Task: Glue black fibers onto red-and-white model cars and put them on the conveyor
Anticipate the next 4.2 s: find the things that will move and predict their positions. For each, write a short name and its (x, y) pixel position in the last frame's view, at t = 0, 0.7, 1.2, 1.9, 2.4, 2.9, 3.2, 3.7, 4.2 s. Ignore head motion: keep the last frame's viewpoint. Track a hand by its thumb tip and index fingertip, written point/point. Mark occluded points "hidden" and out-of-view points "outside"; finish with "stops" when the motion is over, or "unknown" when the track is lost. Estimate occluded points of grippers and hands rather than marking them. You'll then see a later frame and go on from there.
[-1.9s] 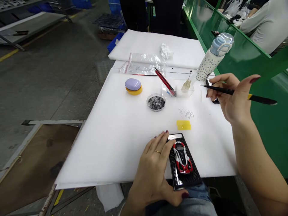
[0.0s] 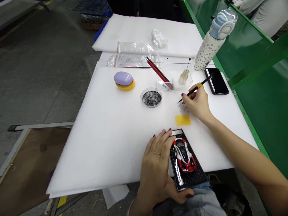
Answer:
black tweezers with yellow band: (195, 89) (196, 89) (195, 90) (216, 118) (221, 122) (220, 104) (211, 108) (217, 103) (217, 102)
left hand: (197, 203)/(176, 138) (199, 196)/(175, 138) (199, 196)/(176, 138) (199, 194)/(176, 138) (198, 196)/(176, 138) (195, 194)/(176, 138) (195, 192)/(176, 137) (197, 191)/(176, 137) (198, 195)/(176, 138)
right hand: (183, 96)/(191, 91) (183, 96)/(191, 91) (183, 96)/(190, 92) (198, 120)/(205, 120) (197, 119)/(208, 124) (200, 114)/(201, 115) (194, 117)/(196, 119) (198, 110)/(203, 112) (197, 108)/(204, 111)

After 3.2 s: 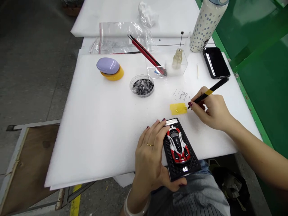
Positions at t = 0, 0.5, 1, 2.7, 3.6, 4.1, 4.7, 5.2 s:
red-and-white model car on black base: (179, 148) (179, 148) (179, 148) (185, 148) (182, 132) (182, 132) (183, 139) (189, 143)
black tweezers with yellow band: (208, 92) (216, 86) (216, 85) (223, 137) (235, 138) (234, 139) (233, 141) (223, 142)
left hand: (189, 181)/(170, 127) (191, 180)/(170, 126) (192, 184)/(170, 128) (190, 173)/(172, 130) unknown
right hand: (189, 104)/(192, 106) (195, 96)/(200, 98) (193, 94)/(202, 97) (211, 131)/(218, 141) (229, 129)/(227, 138) unknown

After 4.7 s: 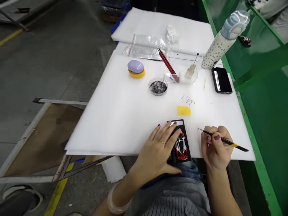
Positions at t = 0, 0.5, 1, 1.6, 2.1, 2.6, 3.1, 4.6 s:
red-and-white model car on black base: (181, 143) (186, 144) (188, 146) (188, 145) (187, 144) (187, 143) (187, 143) (196, 141)
black tweezers with yellow band: (224, 140) (215, 138) (210, 137) (210, 137) (208, 136) (207, 136) (206, 136) (225, 157)
left hand: (183, 169)/(178, 128) (193, 162)/(177, 121) (194, 162)/(177, 121) (194, 161)/(177, 121) (192, 159)/(177, 121) (191, 160)/(177, 120) (191, 161)/(176, 121) (217, 158)/(193, 132)
right hand: (213, 136)/(216, 141) (201, 132)/(206, 138) (197, 133)/(203, 138) (198, 132)/(203, 137) (197, 133)/(203, 137) (196, 132)/(202, 137) (195, 132)/(201, 137) (202, 148)/(209, 146)

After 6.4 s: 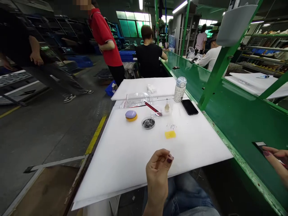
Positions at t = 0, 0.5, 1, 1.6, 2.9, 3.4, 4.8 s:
black tweezers with yellow band: hidden (286, 203) (225, 159) (214, 148) (185, 117) (182, 117) (185, 118)
clear round dish of black fibers: (148, 123) (148, 123) (148, 123) (149, 124) (163, 119) (166, 118) (167, 119)
left hand: (170, 156)/(166, 153) outside (125, 196)/(124, 201) (154, 126)/(148, 118) (164, 125)/(163, 111) (164, 124)/(169, 111) (163, 125)/(168, 112)

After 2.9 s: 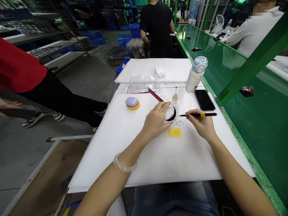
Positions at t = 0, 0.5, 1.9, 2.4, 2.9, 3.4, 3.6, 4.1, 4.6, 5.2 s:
black tweezers with yellow band: (198, 115) (193, 115) (198, 117) (191, 123) (190, 126) (196, 118) (191, 117) (192, 118) (193, 118) (196, 118)
left hand: (169, 120)/(171, 103) (170, 119)/(177, 104) (168, 119)/(176, 105) (168, 119)/(175, 104) stops
right hand: (185, 114)/(186, 114) (180, 114)/(186, 116) (184, 118)/(189, 120) (180, 127)/(184, 129) (181, 129)/(184, 131) (183, 118)/(187, 120) (180, 117)/(184, 118) (180, 118)/(185, 119) (182, 118)/(186, 119) (184, 118)/(188, 120)

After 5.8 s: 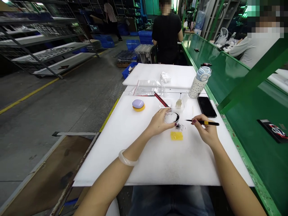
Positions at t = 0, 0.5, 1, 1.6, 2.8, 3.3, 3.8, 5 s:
red-and-white model car on black base: (274, 130) (274, 130) (274, 130) (274, 130) hidden outside (199, 174) (171, 161)
black tweezers with yellow band: (202, 122) (191, 132) (191, 134) (191, 134) outside outside (194, 201) (205, 158)
thin glue needle with black knob: (180, 97) (180, 97) (180, 97) (180, 97) (180, 97) hidden hidden (184, 160)
clear round dish of black fibers: (171, 118) (155, 121) (154, 121) (151, 122) stops
left hand: (175, 124)/(171, 109) (158, 127)/(155, 112) (156, 127)/(154, 112) (153, 129)/(152, 115) unknown
right hand: (193, 120)/(192, 123) (185, 134)/(181, 131) (183, 142)/(180, 131) (184, 141)/(181, 132) (278, 140)/(282, 148) outside (180, 188)/(185, 191) (192, 147)/(201, 157)

